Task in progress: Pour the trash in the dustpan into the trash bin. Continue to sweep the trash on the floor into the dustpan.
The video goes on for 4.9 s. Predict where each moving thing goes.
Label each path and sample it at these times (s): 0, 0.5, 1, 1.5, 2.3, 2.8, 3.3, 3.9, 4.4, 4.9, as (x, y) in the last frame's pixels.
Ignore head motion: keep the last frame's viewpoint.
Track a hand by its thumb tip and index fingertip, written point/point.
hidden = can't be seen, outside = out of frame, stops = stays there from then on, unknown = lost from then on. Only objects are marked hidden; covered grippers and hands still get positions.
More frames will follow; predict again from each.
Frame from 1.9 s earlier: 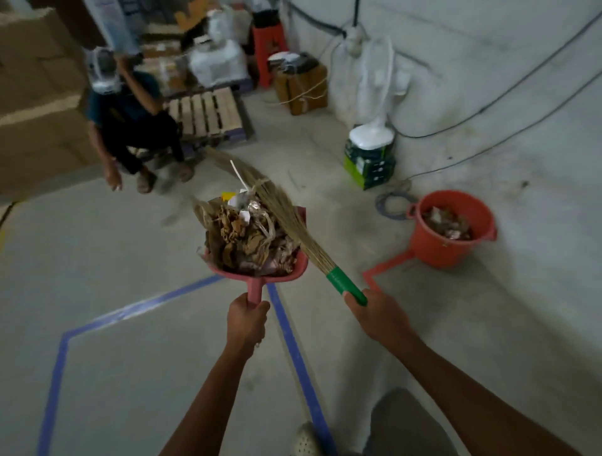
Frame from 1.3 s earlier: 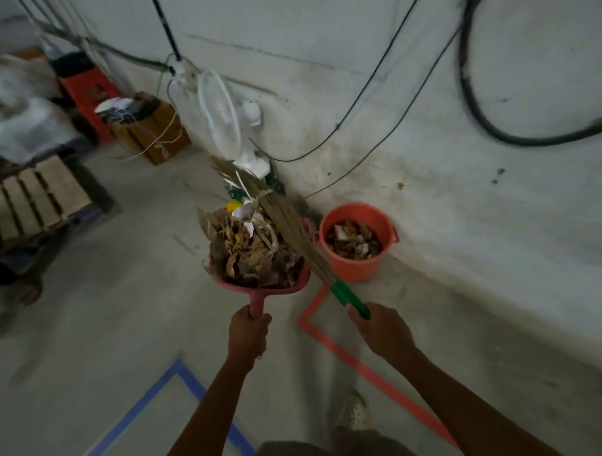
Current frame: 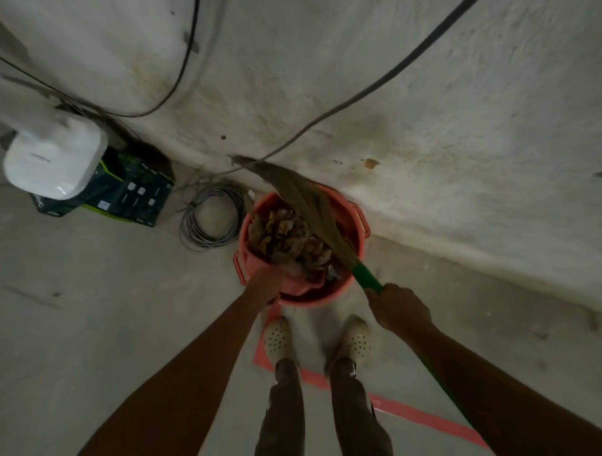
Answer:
pink plastic dustpan: (282, 268) (280, 266) (278, 265) (235, 296) outside hidden hidden hidden hidden outside
grass broom with green handle: (346, 256) (360, 248) (365, 266) (352, 356) outside hidden hidden hidden hidden outside
right hand: (369, 287)/(382, 303) (390, 277)/(407, 295) (391, 297)/(411, 321) (363, 418)/(383, 453) outside unknown

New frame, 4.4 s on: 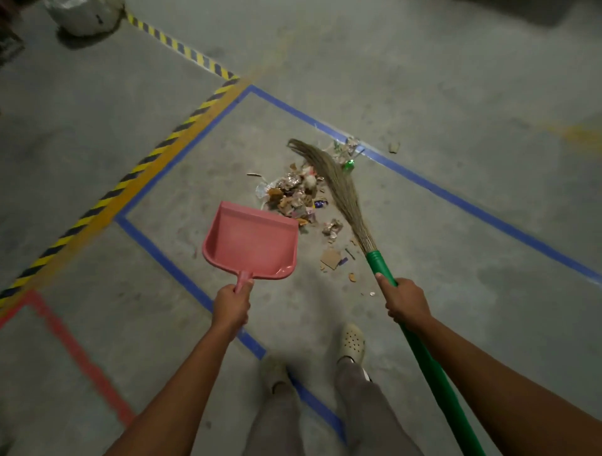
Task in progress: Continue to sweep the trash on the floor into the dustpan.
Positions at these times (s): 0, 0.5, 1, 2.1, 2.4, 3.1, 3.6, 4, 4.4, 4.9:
pink plastic dustpan: (251, 243) (276, 257) (278, 268) (254, 268) (260, 259) (264, 235) (275, 221) (261, 217) (272, 211) (275, 226)
grass broom with green handle: (373, 252) (372, 304) (323, 322) (301, 284) (326, 264) (331, 231) (319, 232) (319, 221) (299, 224) (324, 233)
left hand: (249, 278)/(247, 298) (269, 275)/(264, 289) (268, 285)/(262, 295) (247, 287)/(243, 298) (252, 278)/(247, 289) (244, 251)/(241, 249) (256, 233)/(255, 232) (236, 224)/(234, 224) (257, 222)/(256, 222) (254, 243)/(253, 243)
right hand: (377, 273)/(386, 292) (367, 317)/(361, 333) (318, 332)/(310, 343) (298, 292)/(297, 306) (323, 273)/(325, 289) (330, 238)/(333, 251) (320, 241)/(325, 250) (317, 228)/(321, 240) (300, 231)/(306, 241) (326, 242)/(332, 252)

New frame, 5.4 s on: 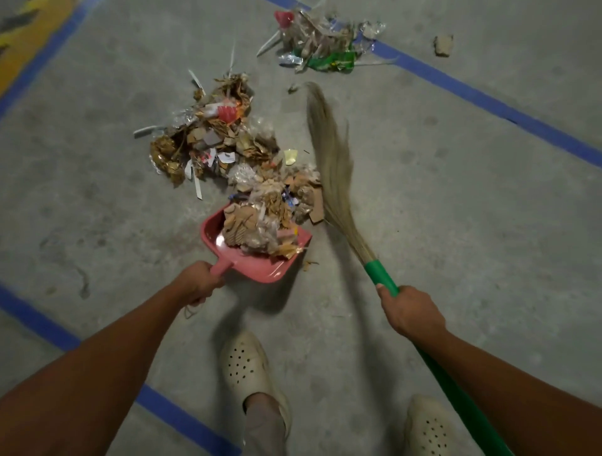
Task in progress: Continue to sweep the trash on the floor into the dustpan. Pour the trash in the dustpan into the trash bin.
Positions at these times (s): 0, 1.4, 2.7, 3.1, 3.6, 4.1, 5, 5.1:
pink plastic dustpan: (255, 242) (229, 236) hidden hidden hidden hidden hidden hidden
grass broom with green handle: (372, 263) (330, 275) hidden hidden hidden hidden hidden hidden
left hand: (219, 281)/(216, 285) (220, 295)/(215, 311) unknown
right hand: (380, 284)/(395, 307) (356, 300)/(390, 341) unknown

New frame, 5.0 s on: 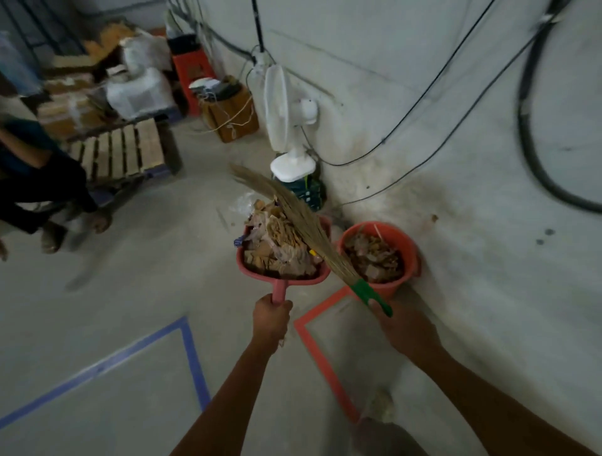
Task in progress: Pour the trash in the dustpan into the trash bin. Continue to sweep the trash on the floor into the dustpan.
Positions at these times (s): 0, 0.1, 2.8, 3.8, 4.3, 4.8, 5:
pink plastic dustpan: (282, 255) (308, 239) (345, 218) (385, 382) hidden hidden hidden
grass broom with green handle: (346, 273) (370, 259) (389, 248) outside hidden hidden hidden
left hand: (287, 307)/(285, 308) (311, 289)/(308, 290) (336, 228)/(331, 240) (317, 381)/(304, 379) outside unknown
right hand: (372, 297)/(384, 322) (395, 285)/(410, 313) (389, 265)/(387, 289) outside unknown

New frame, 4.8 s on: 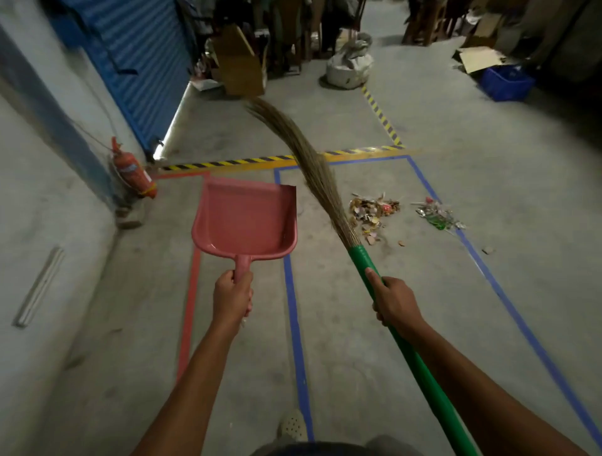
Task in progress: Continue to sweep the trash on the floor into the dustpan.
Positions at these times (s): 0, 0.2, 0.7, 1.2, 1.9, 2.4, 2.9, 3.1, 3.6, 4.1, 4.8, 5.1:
pink plastic dustpan: (246, 220) (287, 180) (355, 147) (352, 158) (351, 223) (356, 231) (340, 209) (333, 209) (345, 213) (373, 208) (355, 187) (343, 191)
grass broom with green handle: (356, 248) (387, 215) (435, 181) (416, 189) (395, 254) (405, 258) (388, 228) (369, 223) (384, 236) (416, 236) (410, 206) (401, 209)
left hand: (248, 270)/(247, 283) (285, 223)/(285, 232) (351, 172)/(351, 182) (348, 171)/(346, 180) (344, 233)/(342, 238) (348, 242)/(346, 245) (332, 220)/(330, 223) (325, 218)/(323, 222) (335, 222)/(333, 224) (363, 213)/(357, 218) (344, 188)/(337, 189) (332, 187)/(328, 188)
right hand: (368, 269)/(368, 292) (396, 233)/(394, 256) (443, 191)/(443, 210) (421, 195)/(424, 209) (400, 257)/(406, 269) (409, 262)/(412, 273) (391, 232)/(391, 243) (372, 226)/(374, 237) (387, 239)/(390, 248) (419, 240)/(420, 250) (410, 209)/(410, 220) (401, 211)/(398, 220)

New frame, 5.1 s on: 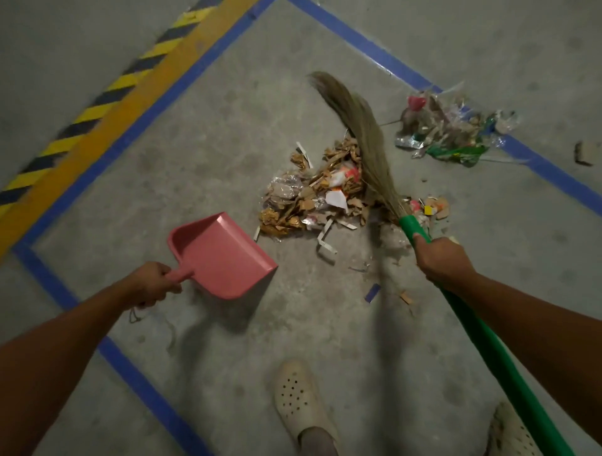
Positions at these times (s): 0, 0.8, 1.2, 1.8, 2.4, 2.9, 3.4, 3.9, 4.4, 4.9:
pink plastic dustpan: (221, 257) (276, 235) (296, 236) (279, 254) (330, 245) (369, 265) (485, 290) hidden hidden hidden
grass broom with green handle: (406, 219) (405, 260) (394, 287) (494, 302) (446, 286) (441, 285) outside hidden hidden hidden
left hand: (183, 282)/(173, 292) (248, 274)/(246, 269) (275, 274)/(271, 276) (257, 301)/(252, 303) (307, 283)/(301, 284) (355, 290)/(353, 306) (466, 349)/(467, 374) unknown
right hand: (415, 233)/(425, 265) (414, 279)/(422, 303) (411, 307)/(421, 321) (504, 324)/(505, 355) (461, 307)/(469, 330) (464, 304)/(476, 320) outside unknown

